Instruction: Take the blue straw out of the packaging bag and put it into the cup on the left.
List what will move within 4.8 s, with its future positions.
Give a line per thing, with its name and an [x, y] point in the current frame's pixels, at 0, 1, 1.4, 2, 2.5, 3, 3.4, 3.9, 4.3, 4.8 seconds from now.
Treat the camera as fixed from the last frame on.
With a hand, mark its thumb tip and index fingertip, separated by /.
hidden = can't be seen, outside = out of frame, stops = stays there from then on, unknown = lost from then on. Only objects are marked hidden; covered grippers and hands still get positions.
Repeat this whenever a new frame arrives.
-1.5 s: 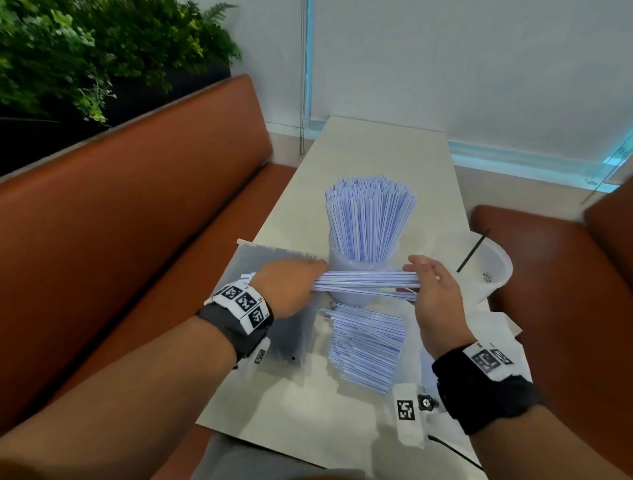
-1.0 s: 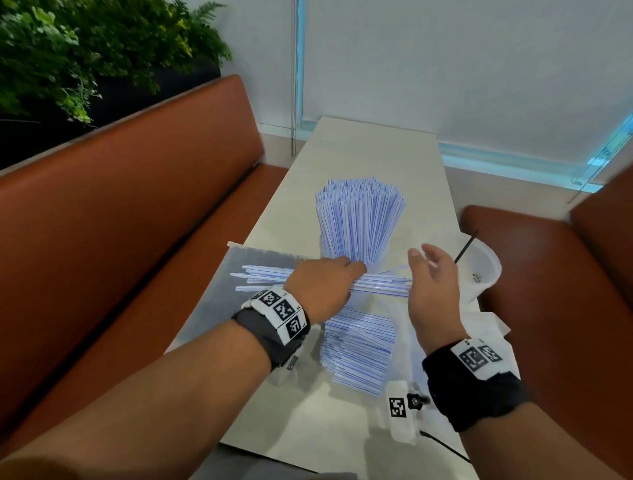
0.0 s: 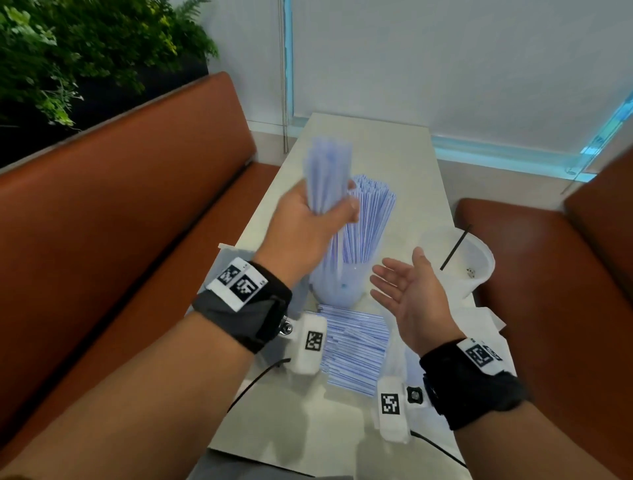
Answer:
clear plastic straw packaging bag: [408, 358] [408, 358] [408, 358] [408, 358] [408, 358] [408, 358] [410, 372] [421, 369] [418, 366] [414, 362]
bunch of blue wrapped straws: [328, 213] [329, 212] [297, 160] [334, 215] hidden hidden hidden hidden hidden hidden
bunch of blue wrapped straws: hidden hidden hidden hidden hidden hidden hidden [356, 332] [330, 305] [305, 293]
left hand: [351, 201]/[347, 196] [348, 197]/[340, 192] [303, 137]/[294, 135] [356, 208]/[323, 176] [365, 199]/[351, 166] [347, 198]/[335, 179] [379, 344]/[380, 324] [386, 352]/[384, 336] [335, 312]/[340, 310] [304, 296]/[307, 287]
right hand: [414, 249]/[381, 263] [344, 279]/[357, 284] [351, 277]/[363, 250] [348, 269]/[363, 274] [349, 269]/[360, 272] [367, 276]/[382, 281] [389, 312]/[401, 317] [402, 303]/[405, 310] [403, 302]/[408, 314] [387, 254]/[376, 275]

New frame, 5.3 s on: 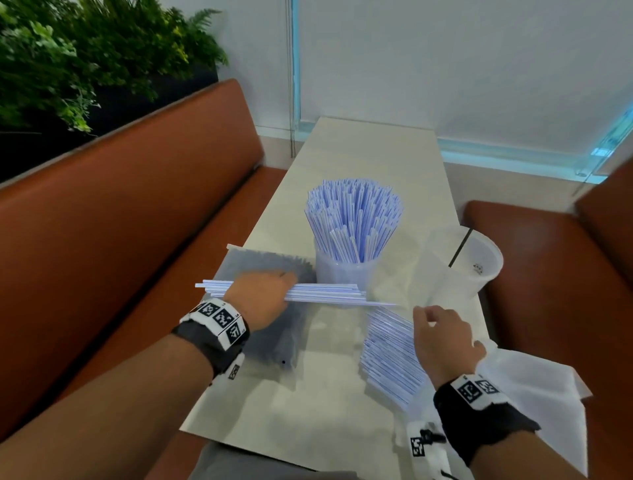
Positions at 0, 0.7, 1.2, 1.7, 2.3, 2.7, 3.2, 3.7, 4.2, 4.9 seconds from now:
clear plastic straw packaging bag: [504, 381] [394, 353] stops
bunch of blue wrapped straws: [287, 292] [310, 292] [342, 236] [344, 211] [338, 224] [321, 197] [335, 200] hidden hidden hidden
left hand: [285, 293]/[287, 288] [309, 298]/[314, 288] [366, 237]/[362, 232] [361, 203]/[355, 193] [360, 213]/[350, 200] [328, 164]/[324, 158] [349, 177]/[340, 181] [377, 182]/[349, 137] [383, 225]/[378, 207] [391, 201]/[374, 179]
right hand: [423, 310]/[416, 318] [393, 269]/[375, 277] [414, 256]/[380, 270] [395, 252]/[361, 265] [345, 289]/[357, 294] [363, 280]/[364, 257] [353, 265]/[364, 273] [353, 266]/[362, 272] [354, 265]/[358, 268] [358, 267]/[367, 276]

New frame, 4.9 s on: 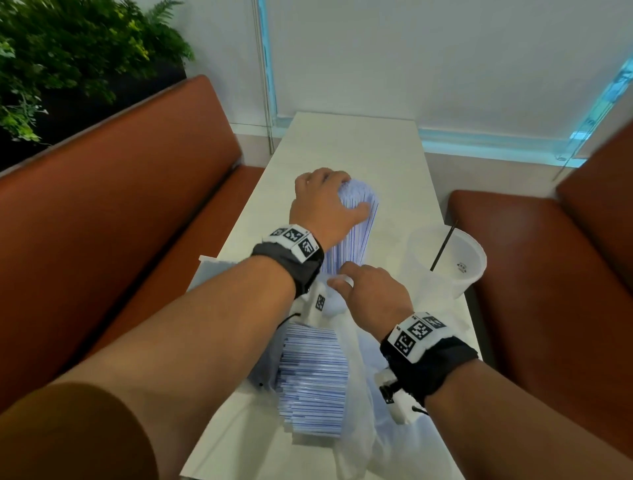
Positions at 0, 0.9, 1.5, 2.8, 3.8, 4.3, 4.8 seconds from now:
clear plastic straw packaging bag: [370, 358] [370, 358] [389, 395] [375, 393] stops
bunch of blue wrapped straws: hidden hidden hidden [272, 308] [301, 225] [301, 227] [306, 240]
left hand: [365, 205]/[347, 181] [355, 231]/[336, 172] [360, 373]/[362, 339] [256, 310]/[256, 305] [331, 221]/[318, 216] [333, 235]/[321, 227] [316, 218]/[309, 215]
right hand: [335, 276]/[345, 284] [329, 287]/[354, 295] [381, 324]/[388, 334] [380, 276]/[367, 283] [390, 271]/[349, 282] [336, 298]/[339, 275] [323, 319]/[333, 304]

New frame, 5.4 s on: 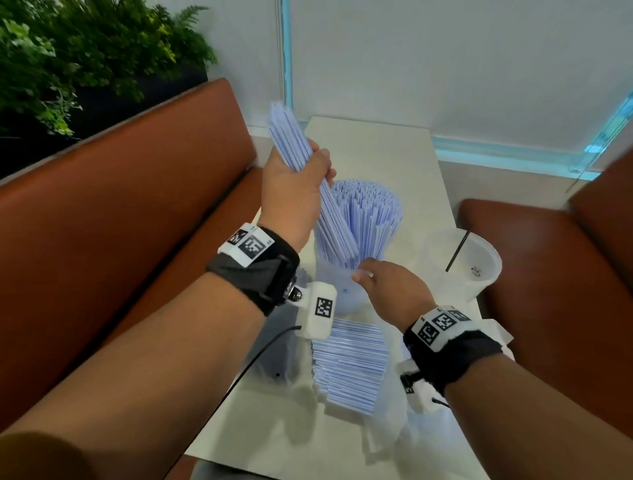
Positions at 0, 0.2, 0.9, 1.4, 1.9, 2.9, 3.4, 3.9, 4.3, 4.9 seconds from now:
clear plastic straw packaging bag: [398, 358] [398, 358] [398, 358] [398, 358] [415, 385] [401, 391] stops
bunch of blue wrapped straws: [315, 186] [331, 208] hidden hidden hidden hidden hidden hidden hidden hidden
bunch of blue wrapped straws: hidden hidden hidden hidden hidden [314, 317] [308, 307] [339, 261] [331, 232] [331, 224]
left hand: [321, 158]/[314, 158] [347, 192]/[339, 201] [382, 234]/[363, 188] [376, 222]/[358, 173] [376, 356]/[376, 328] [305, 314]/[312, 307] [316, 316]/[321, 302] [356, 268]/[356, 262] [353, 226]/[342, 220] [342, 201]/[333, 192]
right hand: [358, 271]/[363, 280] [357, 271]/[363, 280] [358, 271]/[361, 276] [363, 273]/[361, 267] [392, 324]/[402, 333] [400, 312]/[403, 305] [378, 274]/[362, 282] [417, 266]/[388, 280] [396, 264]/[355, 272] [342, 292]/[358, 300]

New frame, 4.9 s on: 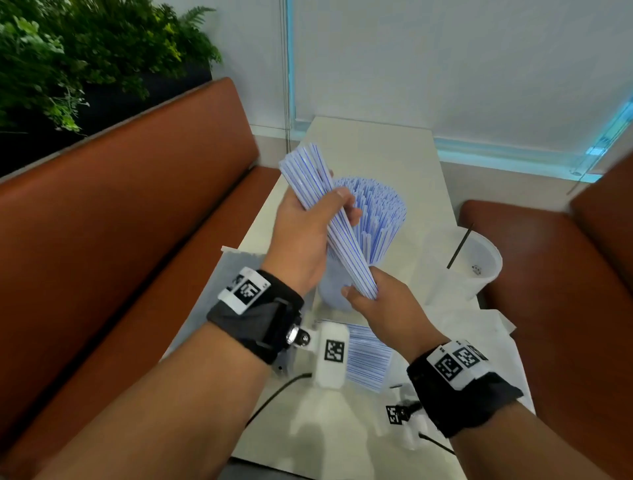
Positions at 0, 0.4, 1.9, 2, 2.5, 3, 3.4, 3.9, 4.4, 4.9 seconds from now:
clear plastic straw packaging bag: [402, 370] [402, 370] [402, 370] [402, 370] [421, 362] [432, 361] [419, 365] [402, 357] stops
bunch of blue wrapped straws: [334, 220] [319, 218] hidden hidden hidden hidden hidden hidden hidden hidden
bunch of blue wrapped straws: hidden hidden hidden hidden hidden [359, 332] [311, 310] [311, 304] [331, 279] [343, 231]
left hand: [346, 196]/[337, 187] [322, 173]/[320, 177] [383, 229]/[371, 189] [381, 215]/[370, 182] [384, 353]/[379, 334] [377, 338]/[376, 327] [307, 307]/[313, 304] [312, 307]/[316, 298] [352, 279]/[352, 273] [363, 214]/[357, 217]
right hand: [344, 286]/[360, 295] [360, 290]/[360, 261] [358, 265]/[356, 268] [363, 264]/[361, 264] [397, 316]/[405, 326] [404, 309]/[415, 320] [404, 303]/[415, 316] [384, 269]/[366, 282] [414, 261]/[385, 275] [409, 270]/[371, 281]

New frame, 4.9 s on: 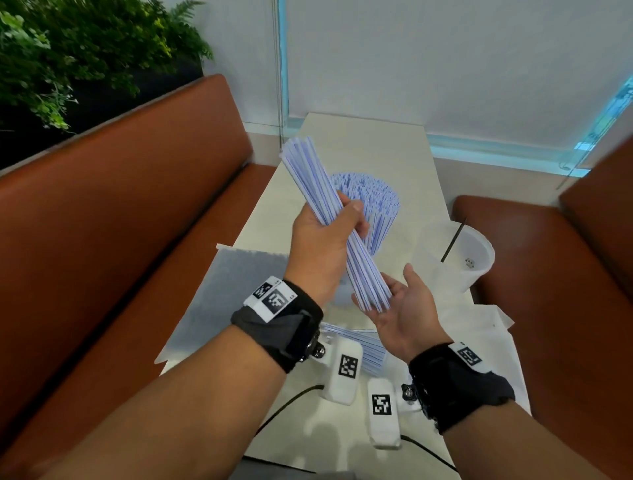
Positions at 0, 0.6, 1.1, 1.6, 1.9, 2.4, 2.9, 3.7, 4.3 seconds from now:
clear plastic straw packaging bag: [400, 368] [400, 368] [400, 368] [400, 368] [400, 368] [400, 368] [400, 368] [400, 368] [420, 362]
bunch of blue wrapped straws: [338, 226] [336, 235] [324, 186] [340, 206] [337, 214] hidden hidden hidden hidden
bunch of blue wrapped straws: [368, 348] [368, 348] [368, 348] [368, 348] [368, 348] [368, 348] [368, 348] [368, 348] [382, 356]
left hand: [359, 208]/[353, 211] [354, 218]/[350, 213] [336, 158]/[330, 159] [360, 198]/[343, 200] [373, 164]/[326, 117] [383, 192]/[368, 152] [366, 209]/[373, 186] [381, 209]/[361, 178] [380, 376]/[384, 334]
right hand: [403, 264]/[367, 276] [347, 295]/[357, 298] [357, 264]/[359, 261] [355, 264]/[361, 265] [356, 264]/[361, 265] [358, 265]/[358, 262] [356, 265]/[362, 270] [378, 283]/[395, 282] [399, 315]/[405, 322]

